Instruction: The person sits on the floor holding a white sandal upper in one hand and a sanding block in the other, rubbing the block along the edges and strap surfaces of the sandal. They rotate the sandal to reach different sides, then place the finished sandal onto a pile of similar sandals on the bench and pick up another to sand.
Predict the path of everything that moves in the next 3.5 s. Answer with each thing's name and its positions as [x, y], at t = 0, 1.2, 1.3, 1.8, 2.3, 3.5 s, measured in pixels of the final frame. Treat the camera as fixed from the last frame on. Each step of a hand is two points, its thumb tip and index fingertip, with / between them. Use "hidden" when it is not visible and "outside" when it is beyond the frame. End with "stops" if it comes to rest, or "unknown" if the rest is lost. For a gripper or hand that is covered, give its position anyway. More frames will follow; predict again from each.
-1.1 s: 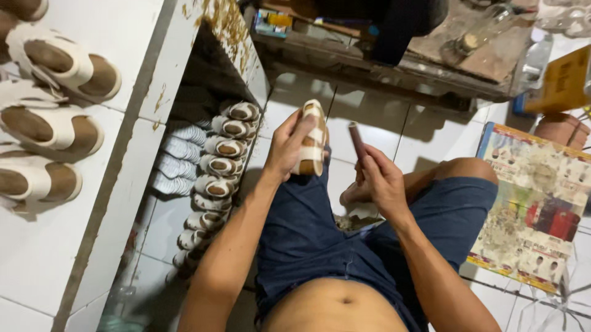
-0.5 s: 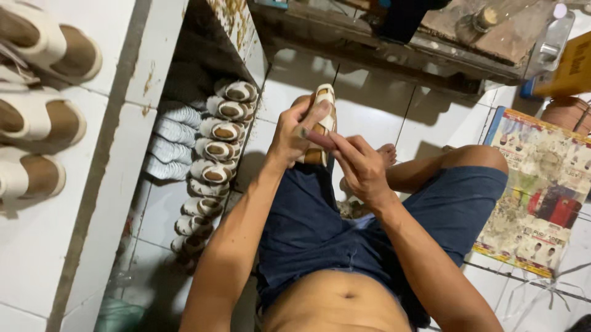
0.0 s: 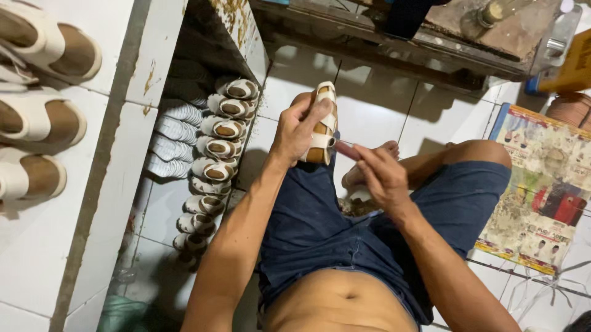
reddish-brown sanding block: [352, 152] [342, 130] [352, 137] [349, 119] [326, 117] [356, 127]
left hand: [327, 103]/[334, 107] [317, 97]/[332, 109] [317, 98]/[331, 110] [315, 100]/[330, 112] [308, 98]/[324, 110] [332, 137]/[341, 114]
right hand: [354, 157]/[351, 139] [352, 142]/[352, 124] [358, 146]/[358, 126] [360, 138]/[363, 117] [336, 134]/[338, 115] [361, 133]/[361, 114]

